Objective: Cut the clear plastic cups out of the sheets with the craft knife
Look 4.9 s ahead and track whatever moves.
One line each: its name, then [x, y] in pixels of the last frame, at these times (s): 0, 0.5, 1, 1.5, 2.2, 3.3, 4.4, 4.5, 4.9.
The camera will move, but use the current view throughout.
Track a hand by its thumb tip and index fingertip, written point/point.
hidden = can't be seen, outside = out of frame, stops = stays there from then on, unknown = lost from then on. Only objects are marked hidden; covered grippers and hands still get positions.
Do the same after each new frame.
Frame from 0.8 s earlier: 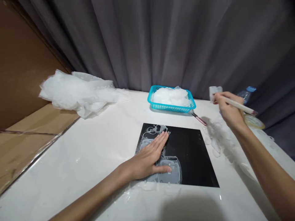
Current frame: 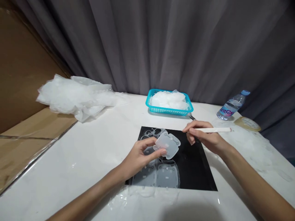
white craft knife: [208, 130] [205, 143] [187, 113] [181, 139] [182, 157] [182, 154] [180, 172] [185, 145] [199, 121]
clear molded plastic sheet: [156, 167] [156, 167] [155, 164] [156, 165] [158, 166] [167, 158] [165, 160] stops
clear square plastic cup: [167, 145] [167, 145] [175, 97] hidden hidden hidden hidden hidden hidden
clear square plastic cup: hidden hidden [149, 153] [152, 151] [150, 152] [157, 146] [157, 146] [163, 133] [167, 124]
left hand: [166, 151]/[165, 152] [168, 151]/[169, 148] [155, 169]/[154, 149] [155, 158]/[160, 146] [151, 173]/[157, 145] [161, 160]/[162, 138] [161, 161]/[159, 132] [161, 161]/[158, 132] [159, 158]/[156, 130]
right hand: [187, 131]/[181, 132] [173, 141]/[181, 150] [176, 100]/[173, 103] [165, 129]/[161, 126] [164, 149]/[165, 150] [167, 155]/[164, 155] [163, 151]/[158, 148] [174, 129]/[168, 130] [178, 118]/[178, 123]

